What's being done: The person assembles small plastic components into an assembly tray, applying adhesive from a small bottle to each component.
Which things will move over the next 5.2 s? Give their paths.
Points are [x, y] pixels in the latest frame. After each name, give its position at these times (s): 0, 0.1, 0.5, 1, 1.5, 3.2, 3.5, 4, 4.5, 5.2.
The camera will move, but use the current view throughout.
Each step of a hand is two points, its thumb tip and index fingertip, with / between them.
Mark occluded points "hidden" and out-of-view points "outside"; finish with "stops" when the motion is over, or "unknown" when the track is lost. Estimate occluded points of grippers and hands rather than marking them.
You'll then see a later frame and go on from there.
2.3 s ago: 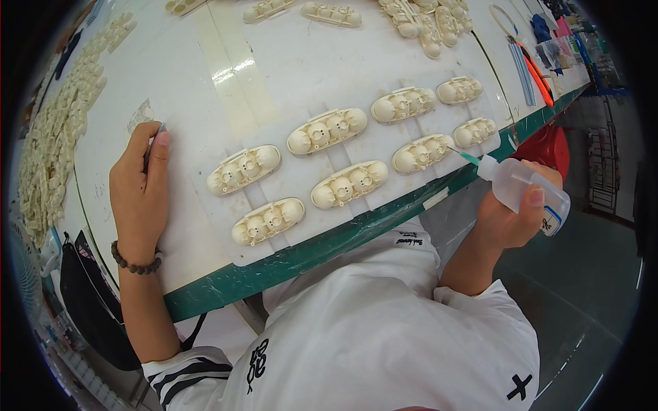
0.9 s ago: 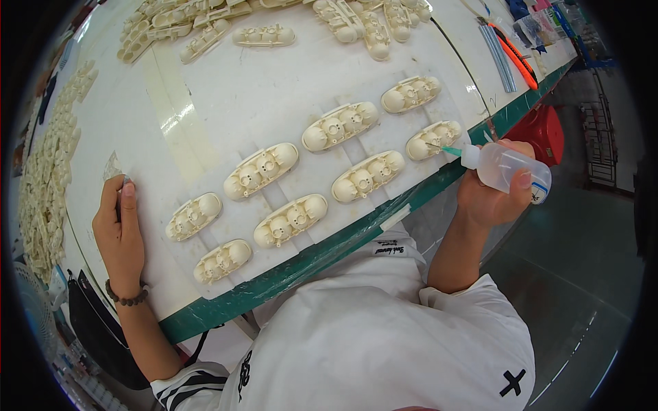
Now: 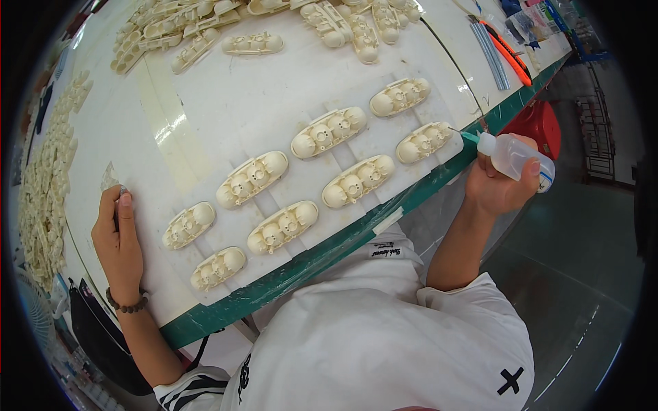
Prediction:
translucent glue bottle with green nozzle: [516, 160] [516, 161] [513, 159] [512, 162] [518, 167] [437, 62] stops
rod-shaped stack of small silver magnets: [120, 201] [120, 201] [120, 200] [118, 200] [118, 200] [136, 224] [109, 213] [109, 202] [126, 195] [137, 207]
left hand: [123, 195]/[124, 191] [123, 195]/[124, 192] [123, 195]/[125, 192] [122, 196]/[123, 193] [121, 196]/[124, 194] [140, 234]/[141, 228] [116, 225]/[135, 220] [108, 218]/[141, 218] [130, 215]/[136, 199] [139, 229]/[144, 212]
right hand: [540, 163]/[513, 140] [538, 164]/[512, 138] [532, 162]/[510, 131] [525, 174]/[511, 136] [528, 182]/[516, 139] [171, 219]/[128, 221] [125, 209]/[92, 217] [153, 172]/[125, 180] [168, 182]/[134, 192] [159, 185]/[125, 202]

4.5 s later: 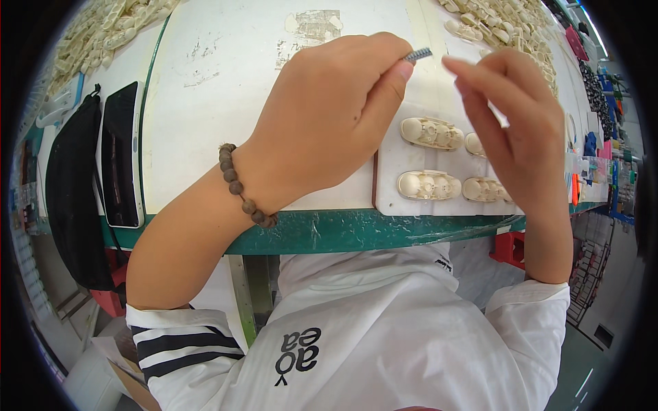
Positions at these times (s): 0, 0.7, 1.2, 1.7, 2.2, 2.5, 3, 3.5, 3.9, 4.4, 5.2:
rod-shaped stack of small silver magnets: [415, 55] [427, 76] [434, 66] [455, 109] [476, 118] [501, 216] [493, 230] [487, 215] stops
left hand: [404, 70]/[399, 66] [419, 91]/[412, 84] [402, 86]/[401, 70] [412, 117]/[419, 102] [435, 135]/[437, 117] [471, 235]/[477, 216] [460, 239]/[470, 224] [463, 232]/[468, 217] stops
right hand: [465, 96]/[444, 69] [456, 89]/[449, 67] [485, 142]/[480, 121] [486, 110]/[465, 70] [505, 126]/[492, 85] [518, 204]/[525, 176] [496, 155]/[480, 117] [511, 220]/[508, 195] [510, 221]/[515, 197] [508, 208]/[514, 192] [517, 175]/[523, 151]

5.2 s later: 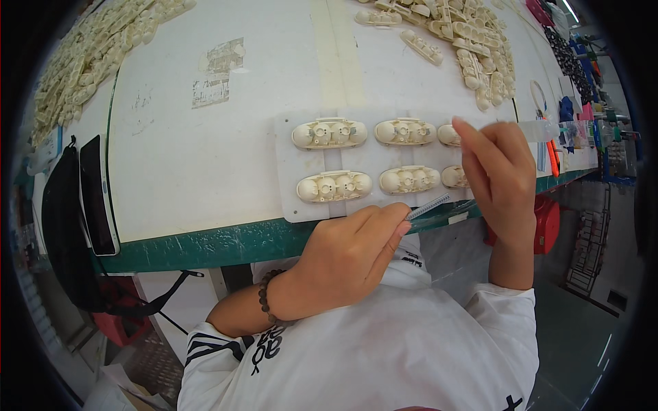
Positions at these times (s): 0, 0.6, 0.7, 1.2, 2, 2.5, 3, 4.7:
left hand: [402, 227]/[405, 212] [403, 224]/[404, 206] [408, 224]/[410, 207] [414, 225]/[414, 208] [415, 226]/[415, 212] [412, 227]/[414, 211] stops
right hand: [461, 156]/[456, 126] [450, 206]/[448, 181] [452, 205]/[453, 181] [450, 200]/[458, 182] [465, 201]/[461, 175] [455, 208]/[454, 184] [482, 162]/[488, 145] [503, 165]/[507, 145]

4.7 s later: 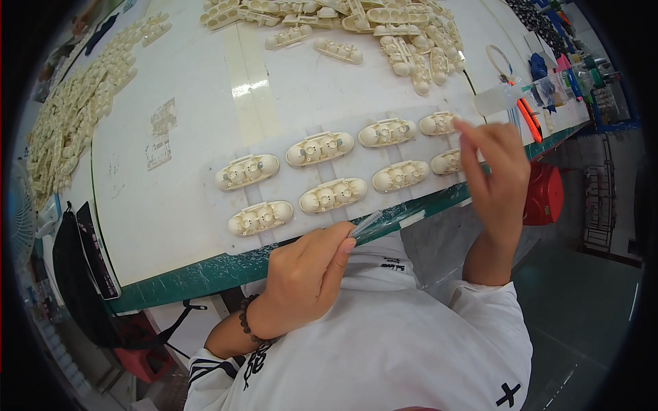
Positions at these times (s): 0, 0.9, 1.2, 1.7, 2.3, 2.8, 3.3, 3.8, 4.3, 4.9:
rod-shaped stack of small silver magnets: [365, 224] [361, 223] [364, 226] [361, 238] [292, 254] [308, 288] [305, 263] [309, 260] [313, 260] [237, 290]
left hand: [349, 241]/[351, 227] [346, 241]/[347, 227] [347, 243]/[348, 228] [344, 251]/[347, 235] [286, 268]/[283, 251] [298, 291]/[286, 273] [302, 276]/[287, 257] [300, 275]/[285, 255] [304, 275]/[291, 255] [257, 273]/[254, 249]
right hand: [454, 148]/[450, 124] [390, 213]/[383, 199] [484, 128]/[483, 113] [475, 150]/[472, 124] [320, 247]/[288, 230] [293, 224]/[251, 204] [332, 254]/[286, 246] [333, 219]/[300, 210] [343, 228]/[303, 207] [369, 210]/[346, 197]

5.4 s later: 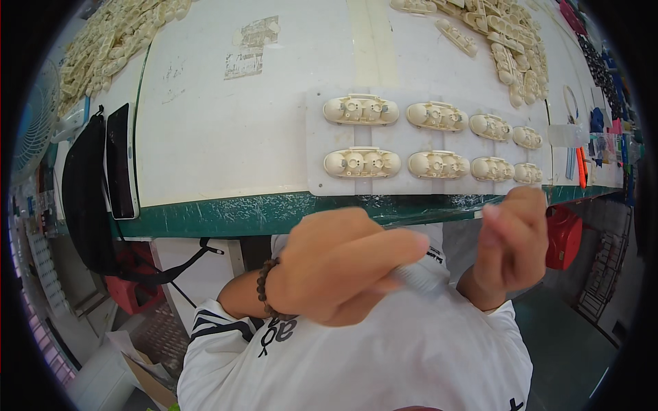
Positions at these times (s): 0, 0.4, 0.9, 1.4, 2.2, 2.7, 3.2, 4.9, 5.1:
rod-shaped stack of small silver magnets: [418, 278] [417, 210] [416, 223] [419, 229] [439, 215] [435, 218] [452, 210] [448, 215] [447, 214]
left hand: [394, 254]/[408, 229] [397, 222]/[401, 202] [386, 228]/[387, 212] [389, 239]/[390, 219] [419, 228]/[419, 214] [415, 229]/[412, 216] [430, 221]/[432, 206] [431, 226]/[435, 207] [430, 226]/[434, 207]
right hand: [474, 221]/[482, 204] [436, 207]/[430, 179] [448, 183]/[446, 155] [434, 191]/[414, 148] [460, 205]/[459, 181] [454, 184]/[445, 151] [463, 211]/[460, 187] [476, 180]/[485, 164] [472, 180]/[479, 163]

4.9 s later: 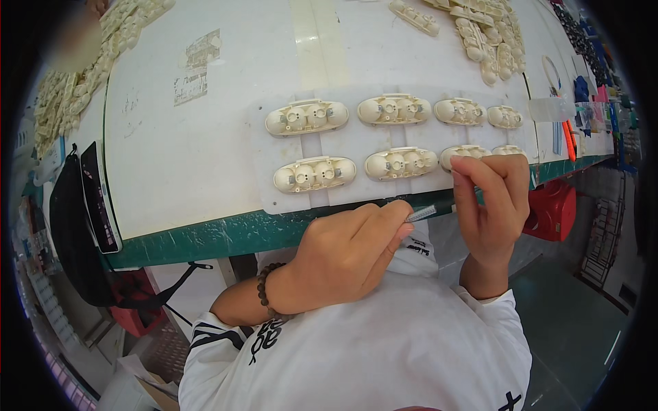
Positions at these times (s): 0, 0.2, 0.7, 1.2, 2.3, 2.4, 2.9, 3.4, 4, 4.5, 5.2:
rod-shaped stack of small silver magnets: [421, 214] [420, 214] [418, 212] [420, 211] [448, 198] [450, 206] [449, 206] [444, 206] [443, 206] [466, 208] [473, 208]
left hand: [403, 227]/[405, 207] [402, 228]/[403, 208] [403, 225]/[402, 206] [404, 224]/[403, 208] [434, 218]/[433, 200] [433, 220]/[434, 203] [434, 221]/[434, 204] [432, 221]/[433, 205] [427, 220]/[430, 205] [454, 224]/[459, 206] [462, 220]/[465, 205]
right hand: [451, 171]/[457, 154] [447, 172]/[451, 153] [440, 162]/[443, 153] [450, 171]/[451, 153] [464, 187]/[467, 173] [479, 176]/[485, 159] [470, 192]/[475, 170] [460, 206]/[462, 187] [495, 173]/[501, 152] [470, 215]/[479, 195] [507, 178]/[516, 163]

